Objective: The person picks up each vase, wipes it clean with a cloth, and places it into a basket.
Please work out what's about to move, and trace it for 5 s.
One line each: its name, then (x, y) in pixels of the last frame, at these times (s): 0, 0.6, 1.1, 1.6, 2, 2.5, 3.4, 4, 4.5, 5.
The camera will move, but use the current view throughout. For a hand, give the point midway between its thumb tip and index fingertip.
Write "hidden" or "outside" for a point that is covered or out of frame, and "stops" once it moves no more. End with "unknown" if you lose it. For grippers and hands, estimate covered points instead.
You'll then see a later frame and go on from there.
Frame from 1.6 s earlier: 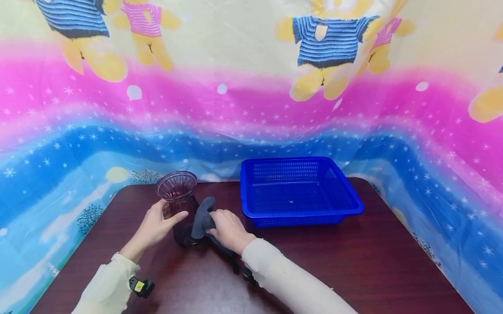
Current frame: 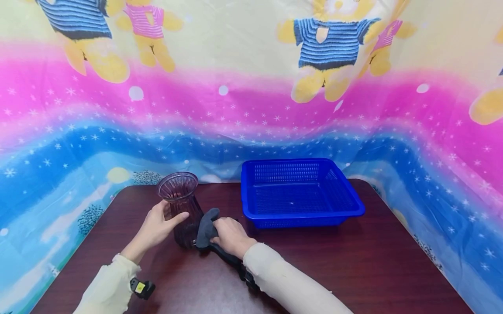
dark gray cloth: (207, 231) (205, 226) (202, 217) (199, 211) (198, 209) (200, 213) (205, 227) (207, 233) (207, 232) (204, 225)
right hand: (214, 238) (211, 232) (207, 224) (204, 217) (204, 216) (206, 221) (212, 235) (214, 239) (214, 239) (210, 232)

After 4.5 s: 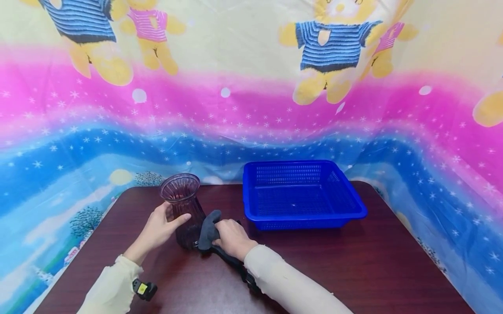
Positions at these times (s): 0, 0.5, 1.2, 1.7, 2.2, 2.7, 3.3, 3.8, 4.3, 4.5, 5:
dark gray cloth: (209, 233) (206, 226) (202, 215) (201, 211) (203, 218) (206, 225) (208, 231) (210, 233) (209, 233) (209, 232) (207, 227)
right hand: (216, 240) (212, 233) (207, 221) (206, 217) (209, 226) (212, 233) (215, 238) (215, 240) (216, 241) (216, 240) (213, 234)

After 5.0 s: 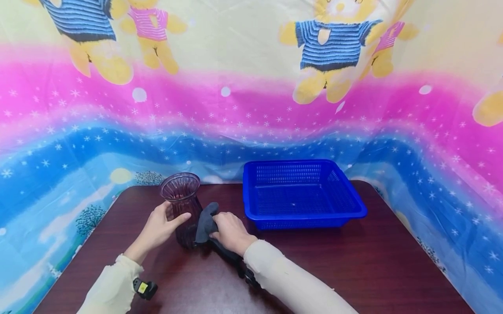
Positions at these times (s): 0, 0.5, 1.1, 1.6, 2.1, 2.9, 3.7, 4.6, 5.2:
dark gray cloth: (207, 226) (204, 218) (200, 209) (200, 209) (201, 212) (205, 223) (210, 230) stops
right hand: (213, 233) (210, 224) (205, 214) (205, 215) (206, 218) (212, 230) (215, 237) stops

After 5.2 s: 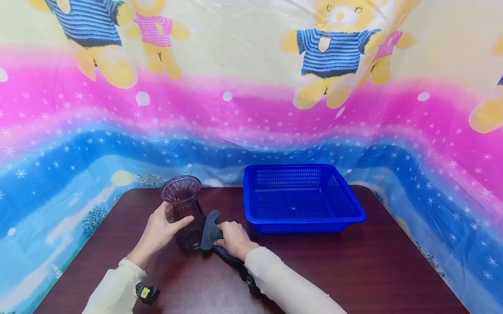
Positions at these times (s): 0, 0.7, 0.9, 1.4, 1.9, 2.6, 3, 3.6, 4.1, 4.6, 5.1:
dark gray cloth: (211, 233) (211, 233) (210, 233) (210, 233) (210, 233) (207, 227) (204, 219) (200, 209) (203, 216) (206, 225) (209, 231)
right hand: (216, 239) (215, 239) (215, 238) (214, 239) (213, 240) (211, 233) (208, 226) (204, 214) (206, 222) (210, 232) (214, 240)

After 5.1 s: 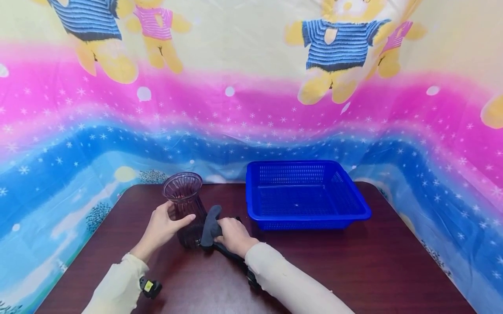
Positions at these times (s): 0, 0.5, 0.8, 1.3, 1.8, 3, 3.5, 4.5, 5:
dark gray cloth: (211, 229) (211, 229) (211, 226) (208, 219) (206, 211) (205, 214) (209, 222) (211, 227) (208, 220)
right hand: (217, 238) (217, 236) (215, 234) (211, 225) (208, 217) (210, 220) (214, 229) (216, 235) (212, 228)

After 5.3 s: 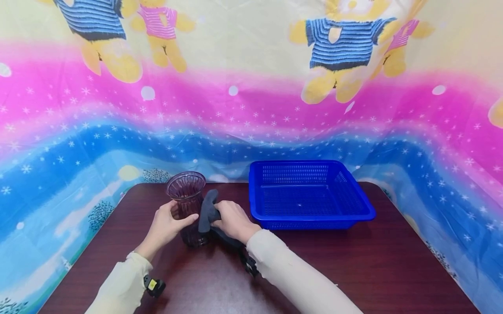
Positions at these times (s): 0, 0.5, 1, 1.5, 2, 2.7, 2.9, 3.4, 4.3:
dark gray cloth: (208, 214) (206, 208) (207, 210) (211, 219) (214, 225) (215, 227) (214, 226) (211, 219) (205, 207)
right hand: (212, 220) (209, 214) (212, 217) (216, 226) (219, 234) (220, 235) (219, 235) (215, 225) (209, 212)

